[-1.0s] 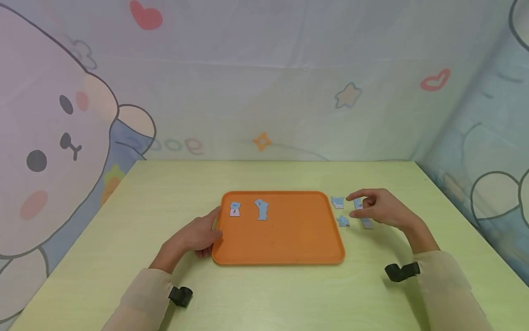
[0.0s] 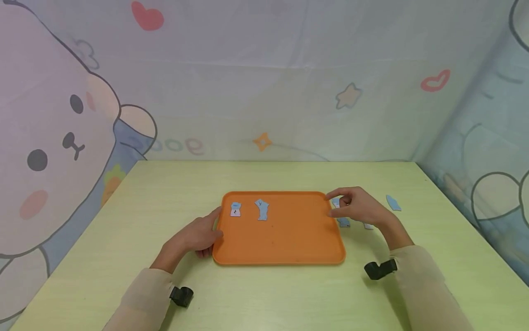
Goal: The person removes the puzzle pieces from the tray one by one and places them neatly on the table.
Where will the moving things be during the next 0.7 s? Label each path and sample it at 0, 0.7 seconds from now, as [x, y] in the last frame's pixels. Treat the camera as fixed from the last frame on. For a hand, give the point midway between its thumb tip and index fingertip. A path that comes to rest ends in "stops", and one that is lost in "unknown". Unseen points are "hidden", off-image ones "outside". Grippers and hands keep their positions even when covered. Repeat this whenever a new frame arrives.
right hand: [321, 205] [304, 205]

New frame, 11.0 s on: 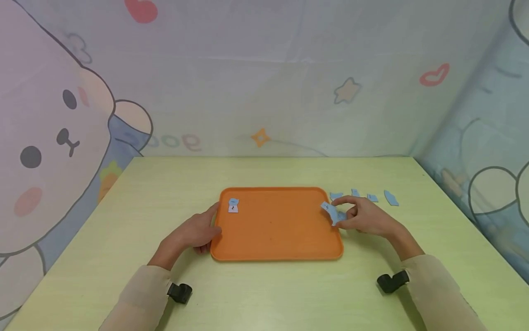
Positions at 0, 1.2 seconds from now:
long blue puzzle piece: [332, 213] [358, 211]
right hand: [329, 213] [353, 210]

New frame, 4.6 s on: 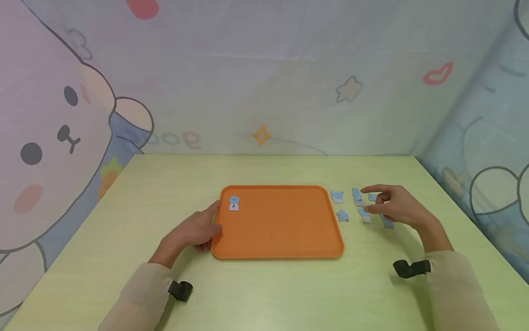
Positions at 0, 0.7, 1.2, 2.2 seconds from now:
right hand: [355, 199] [331, 197] [309, 199] [272, 199]

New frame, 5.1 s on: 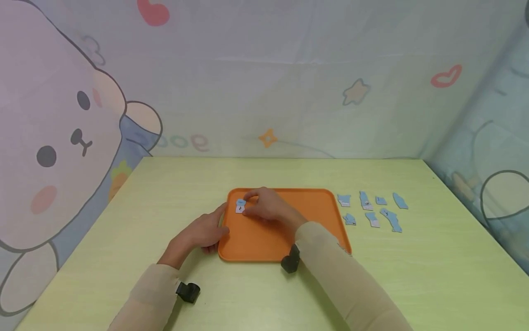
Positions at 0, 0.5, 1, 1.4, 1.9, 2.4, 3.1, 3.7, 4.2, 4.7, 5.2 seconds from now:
small blue and white puzzle piece: [241, 206] [242, 207] [243, 206] [248, 206] [254, 210] [261, 214] [275, 220] [286, 221] [295, 223] [304, 220] [314, 218]
right hand: [243, 204] [244, 204] [246, 204] [251, 204] [256, 208] [263, 212] [276, 218] [287, 220] [296, 220] [304, 218] [312, 216]

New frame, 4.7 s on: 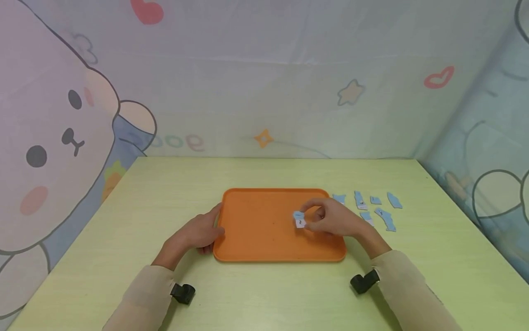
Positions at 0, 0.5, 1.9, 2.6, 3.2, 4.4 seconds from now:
small blue and white puzzle piece: [299, 220] [309, 218] [332, 215] [348, 213] [361, 208] [385, 210]
right hand: [299, 218] [307, 216] [331, 213] [345, 210] [357, 207] [380, 207]

